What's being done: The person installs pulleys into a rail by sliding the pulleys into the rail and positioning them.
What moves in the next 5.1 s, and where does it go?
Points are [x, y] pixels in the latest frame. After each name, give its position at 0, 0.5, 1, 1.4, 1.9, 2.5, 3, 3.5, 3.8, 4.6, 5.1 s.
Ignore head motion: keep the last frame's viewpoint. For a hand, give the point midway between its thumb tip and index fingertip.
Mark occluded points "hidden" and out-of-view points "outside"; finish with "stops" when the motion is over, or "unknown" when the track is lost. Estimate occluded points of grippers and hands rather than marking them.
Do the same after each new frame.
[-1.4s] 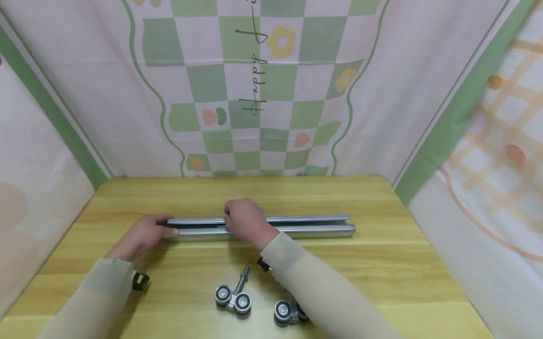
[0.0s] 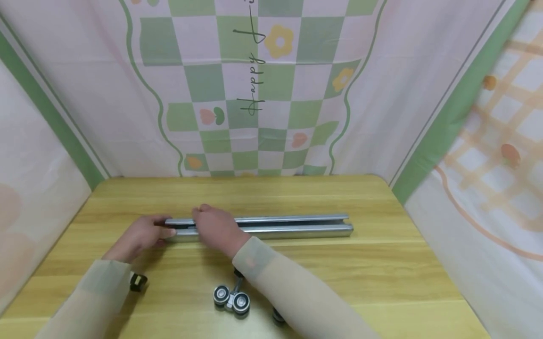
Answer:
metal four-wheel pulley with bolt: [194, 224] [185, 225] [177, 225] [175, 226] [173, 226] [176, 221] stops
metal four-wheel pulley with bolt: [277, 316] [277, 316] [277, 316] [277, 316] [277, 316] [277, 316] [277, 316] [277, 316] [277, 316] [288, 311] [290, 310]
right hand: [209, 219] [200, 220] [193, 220] [190, 222] [189, 223] [230, 220] [286, 248] [294, 273] [296, 282] [292, 285] [292, 286]

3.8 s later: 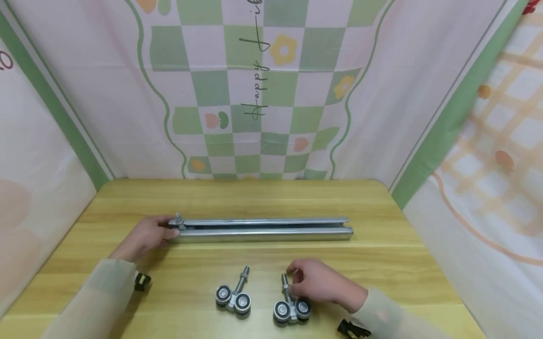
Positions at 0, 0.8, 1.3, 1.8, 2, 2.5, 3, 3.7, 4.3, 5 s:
metal four-wheel pulley with bolt: [291, 305] [292, 304] [293, 304] [294, 304] [293, 304] [293, 302] [296, 292] [296, 274] stops
right hand: [297, 284] [293, 286] [293, 287] [292, 285] [292, 285] [294, 283] [298, 270] [303, 257] [307, 261] [310, 267]

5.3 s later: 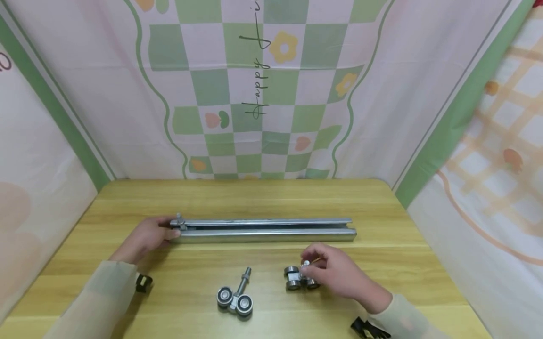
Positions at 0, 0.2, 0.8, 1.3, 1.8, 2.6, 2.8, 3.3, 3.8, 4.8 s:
metal four-wheel pulley with bolt: [300, 277] [301, 276] [307, 273] [318, 269] [340, 263] [362, 253] [367, 250] [376, 245] [375, 234] [371, 226]
right hand: [311, 263] [312, 267] [320, 259] [334, 251] [359, 244] [382, 234] [385, 232] [396, 226] [398, 218] [391, 211]

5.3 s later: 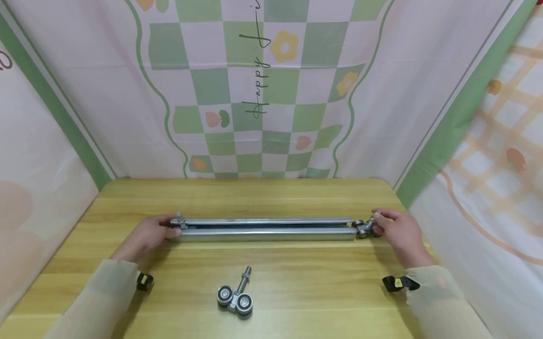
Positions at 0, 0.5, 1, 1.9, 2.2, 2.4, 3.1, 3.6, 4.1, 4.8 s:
metal four-wheel pulley with bolt: [367, 227] [362, 227] [358, 226] [351, 225] [343, 223] [337, 223] [319, 224] [310, 223] [298, 224] [274, 224]
right hand: [385, 211] [379, 212] [374, 213] [367, 213] [358, 212] [352, 213] [333, 215] [323, 216] [309, 217] [286, 218]

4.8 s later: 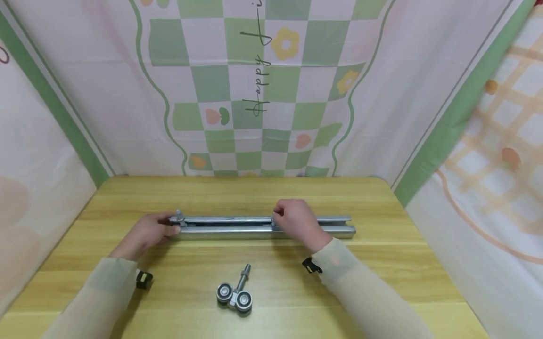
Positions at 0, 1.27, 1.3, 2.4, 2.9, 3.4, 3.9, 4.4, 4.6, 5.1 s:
right hand: [286, 216] [277, 209] [279, 207] [265, 240] [256, 267] [255, 271] [254, 271] [253, 272] [252, 273] [248, 274]

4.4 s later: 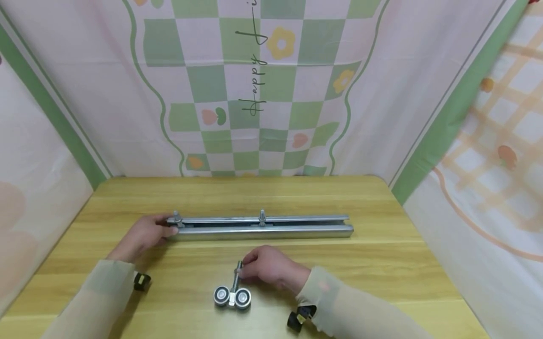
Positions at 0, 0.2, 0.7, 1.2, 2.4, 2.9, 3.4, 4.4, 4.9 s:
metal four-wheel pulley with bolt: [233, 293] [233, 291] [233, 292] [233, 293] [238, 291] [251, 284] [269, 278] [280, 282] [279, 278]
right hand: [251, 272] [250, 273] [246, 274] [246, 275] [247, 270] [261, 261] [280, 253] [291, 267] [292, 269]

